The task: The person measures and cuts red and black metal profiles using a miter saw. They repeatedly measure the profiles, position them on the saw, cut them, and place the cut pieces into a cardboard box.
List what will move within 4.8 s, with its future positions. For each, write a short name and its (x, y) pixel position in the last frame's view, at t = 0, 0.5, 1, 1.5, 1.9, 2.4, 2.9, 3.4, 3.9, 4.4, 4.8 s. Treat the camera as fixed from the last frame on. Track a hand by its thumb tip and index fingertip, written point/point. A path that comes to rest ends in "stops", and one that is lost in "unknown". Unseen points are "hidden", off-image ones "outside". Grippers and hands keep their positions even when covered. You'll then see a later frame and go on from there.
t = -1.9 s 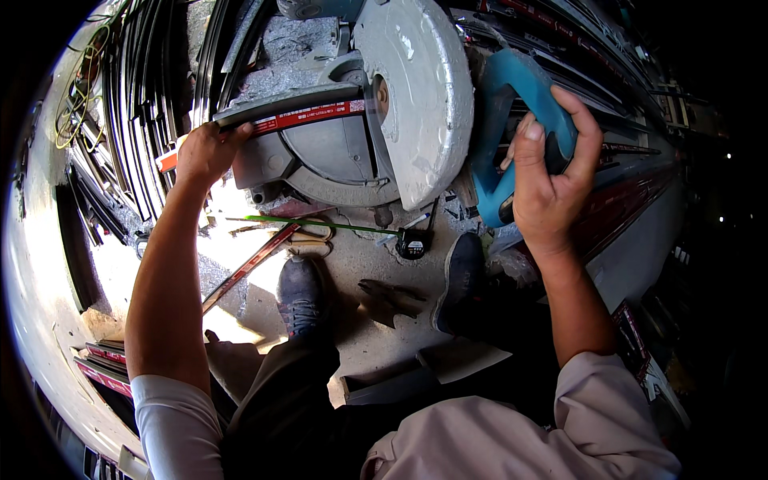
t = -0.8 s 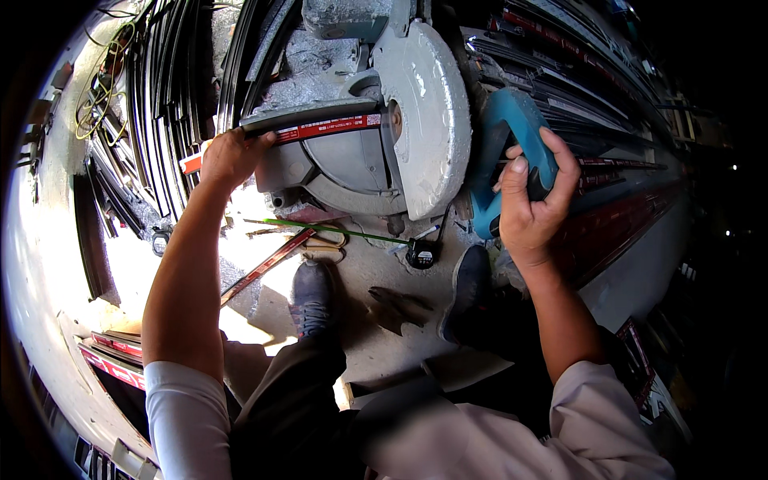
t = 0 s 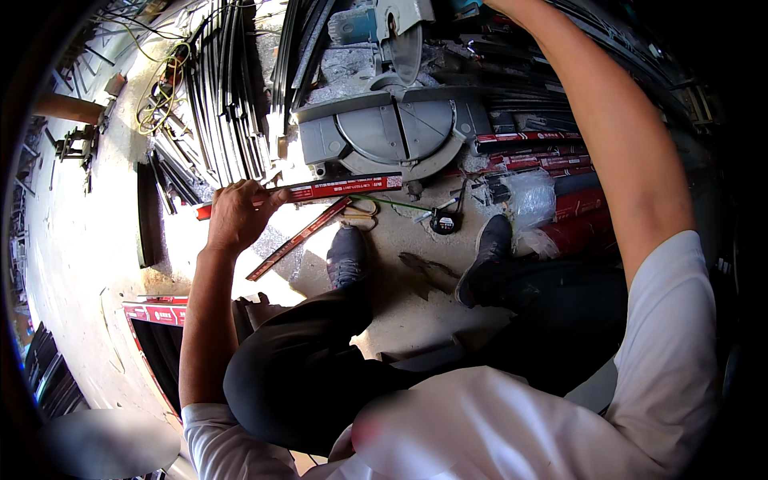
red and black metal profile: (300, 192) (241, 255) (272, 259) (210, 220) (181, 219) (120, 291) (171, 336) (171, 320) (170, 324) stops
miter saw with gray blade guard and teal handle: (404, 24) (383, 9) stops
left hand: (287, 196)/(262, 203) (243, 259)/(217, 264) (273, 265)/(246, 264) (228, 262)/(159, 244) (228, 228)/(251, 229) (103, 285)/(132, 277) (152, 333)/(168, 329) (154, 320)/(173, 317) stops
right hand: outside outside (358, 222)/(349, 176) (342, 254)/(352, 233) (293, 266)/(288, 246) (296, 307)/(289, 292) (331, 324)/(326, 316) (321, 337)/(310, 327) (326, 337)/(318, 328) (323, 336)/(312, 326) (321, 330)/(314, 323)

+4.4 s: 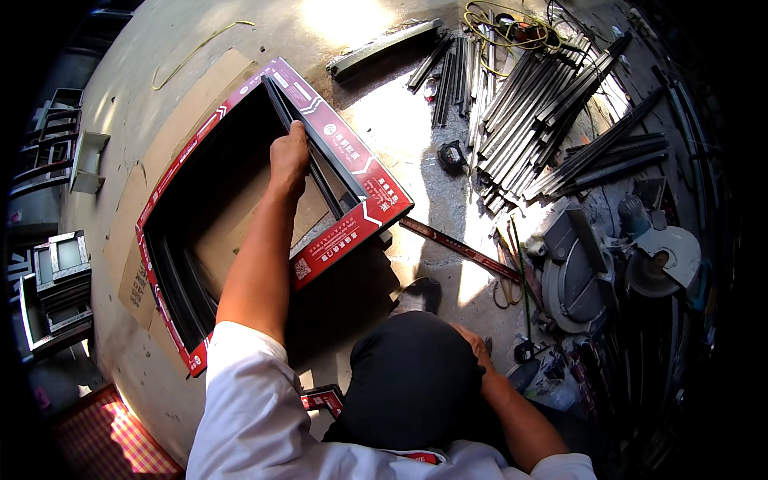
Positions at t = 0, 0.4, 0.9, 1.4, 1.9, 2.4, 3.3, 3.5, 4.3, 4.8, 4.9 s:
red and black metal profile: (306, 148) (306, 144) (312, 141) (313, 140) (311, 143) (316, 142) (313, 137) stops
right hand: (438, 347)/(437, 330) (440, 340)/(438, 329) (441, 337)/(439, 328) (444, 331)/(443, 322) (439, 328)/(438, 320) (429, 243)/(435, 224) (346, 200)/(374, 141) (346, 198)/(374, 139) (346, 195)/(375, 139) (348, 184)/(374, 140) (348, 182)/(373, 140)

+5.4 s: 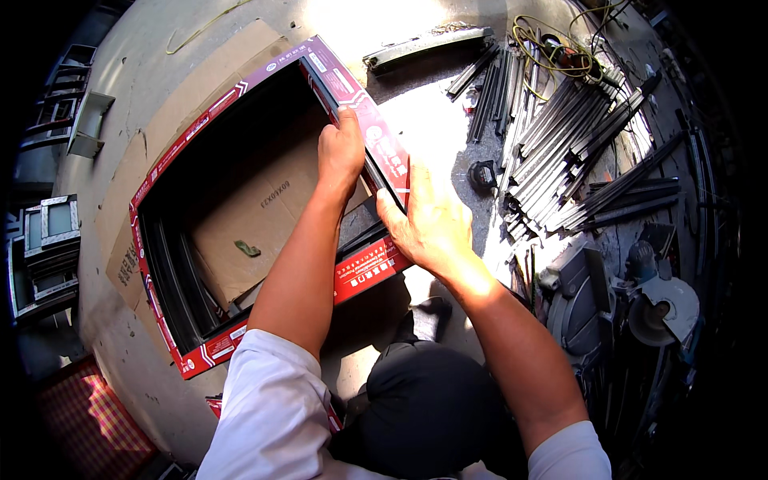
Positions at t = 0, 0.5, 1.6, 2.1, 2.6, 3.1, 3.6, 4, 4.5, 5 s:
left hand: (345, 106)/(357, 134) (345, 104)/(357, 131) (339, 104)/(359, 132) (337, 104)/(358, 134) (336, 100)/(355, 131) (329, 101)/(358, 130) (330, 107)/(357, 134) (319, 84)/(346, 108) (319, 69)/(317, 96) (344, 63)/(327, 80)
right hand: (383, 195)/(417, 153) (399, 198)/(421, 158) (401, 206)/(403, 191) (396, 213)/(417, 188) (395, 208)/(426, 197) (395, 208)/(428, 197) (394, 204)/(427, 196) (392, 203)/(425, 194) (393, 206)/(425, 177) (393, 203)/(423, 187)

